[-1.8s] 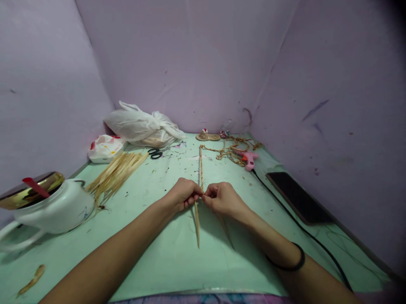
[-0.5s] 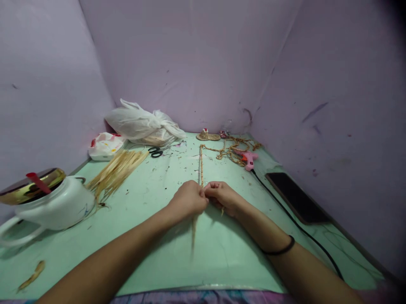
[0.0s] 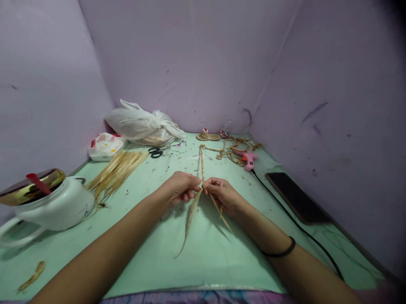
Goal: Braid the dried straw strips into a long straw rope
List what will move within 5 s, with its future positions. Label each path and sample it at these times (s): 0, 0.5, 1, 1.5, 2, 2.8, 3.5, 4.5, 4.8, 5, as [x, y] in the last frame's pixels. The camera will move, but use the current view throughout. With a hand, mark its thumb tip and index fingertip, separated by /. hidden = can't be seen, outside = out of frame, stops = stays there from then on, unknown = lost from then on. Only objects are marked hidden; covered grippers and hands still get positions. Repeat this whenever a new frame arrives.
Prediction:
left hand: [202, 181]/[202, 184] [202, 195]/[199, 195] [202, 194]/[198, 195] [204, 195]/[200, 196] [203, 202]/[202, 206] [204, 196]/[206, 199] [202, 198]/[199, 199] stops
right hand: [203, 186]/[207, 189] [205, 193]/[204, 195] [202, 200]/[204, 202] [201, 192]/[204, 194] [206, 197]/[207, 197] [201, 194]/[204, 195] [205, 200]/[207, 203] [210, 195]/[206, 189] [213, 188]/[217, 185] [225, 175]/[227, 174]

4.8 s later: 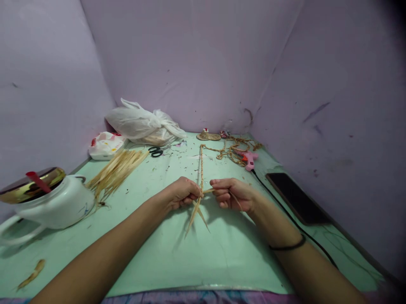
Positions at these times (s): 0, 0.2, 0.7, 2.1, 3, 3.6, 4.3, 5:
left hand: [202, 197]/[196, 195] [202, 197]/[197, 197] [201, 197]/[199, 198] [210, 200]/[203, 207] [199, 201]/[199, 202] [203, 201]/[199, 202] [199, 201]/[198, 204] unknown
right hand: [212, 188]/[217, 185] [225, 175]/[227, 175] [203, 194]/[204, 197] [205, 200]/[208, 201] [208, 201]/[209, 207] [211, 214]/[212, 218] [205, 200]/[207, 200] [202, 201]/[204, 200]

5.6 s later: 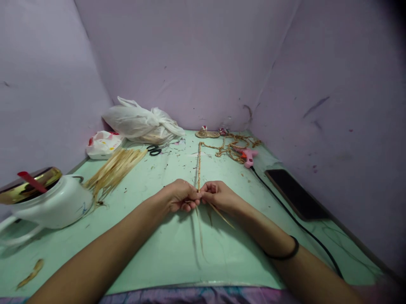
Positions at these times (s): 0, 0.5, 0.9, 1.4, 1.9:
left hand: [205, 197]/[201, 201] [203, 196]/[200, 199] [201, 200]/[198, 203] [198, 202]/[197, 204] [198, 204]/[199, 205]
right hand: [198, 196]/[200, 197] [200, 195]/[203, 196] [201, 201]/[203, 199] [205, 205]/[203, 210] [208, 211]/[206, 218]

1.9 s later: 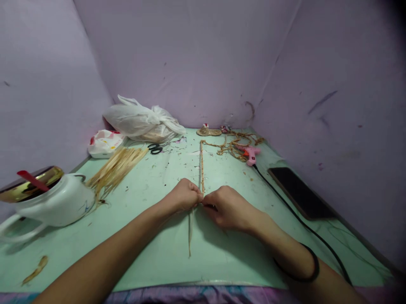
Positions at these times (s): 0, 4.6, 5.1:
braided straw rope: [202, 179] [155, 123] [163, 112]
right hand: [209, 210]/[207, 217] [165, 122]/[155, 130] [171, 125]/[168, 130]

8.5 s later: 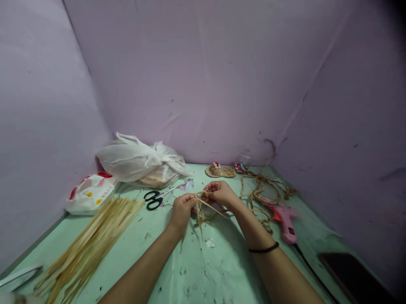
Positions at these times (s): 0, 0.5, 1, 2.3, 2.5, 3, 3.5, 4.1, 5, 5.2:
braided straw rope: [202, 198] [213, 195] stops
left hand: [199, 199]/[199, 203] [212, 199]/[212, 201] [212, 201]/[213, 207] [204, 208]/[204, 210] [206, 209]/[205, 211] [202, 208]/[203, 210] [203, 208]/[205, 210] [208, 217]/[207, 218] [212, 211]/[210, 213] [214, 211]/[211, 212]
right hand: [205, 196]/[204, 192] [212, 189]/[210, 188] [215, 191]/[214, 188] [217, 189]/[212, 186] [217, 193]/[214, 187] [220, 205]/[217, 200] [224, 218]/[220, 220] [231, 204]/[226, 201] [249, 218]/[237, 216] [241, 199]/[231, 190]

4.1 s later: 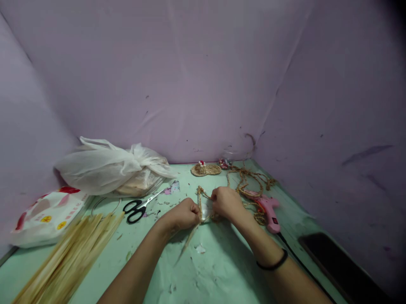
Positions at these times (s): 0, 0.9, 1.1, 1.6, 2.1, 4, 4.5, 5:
left hand: [195, 223]/[195, 224] [200, 216]/[197, 218] [201, 216]/[198, 217] [198, 217]/[196, 219] [199, 218]/[198, 221] [205, 229]/[206, 229] [200, 218]/[201, 221] [201, 221]/[199, 222]
right hand: [218, 203]/[213, 201] [236, 216]/[225, 216] [227, 199]/[217, 191] [227, 223]/[223, 226] [200, 215]/[199, 216] [201, 217]/[200, 216] [200, 220]/[200, 219] [211, 220]/[209, 223]

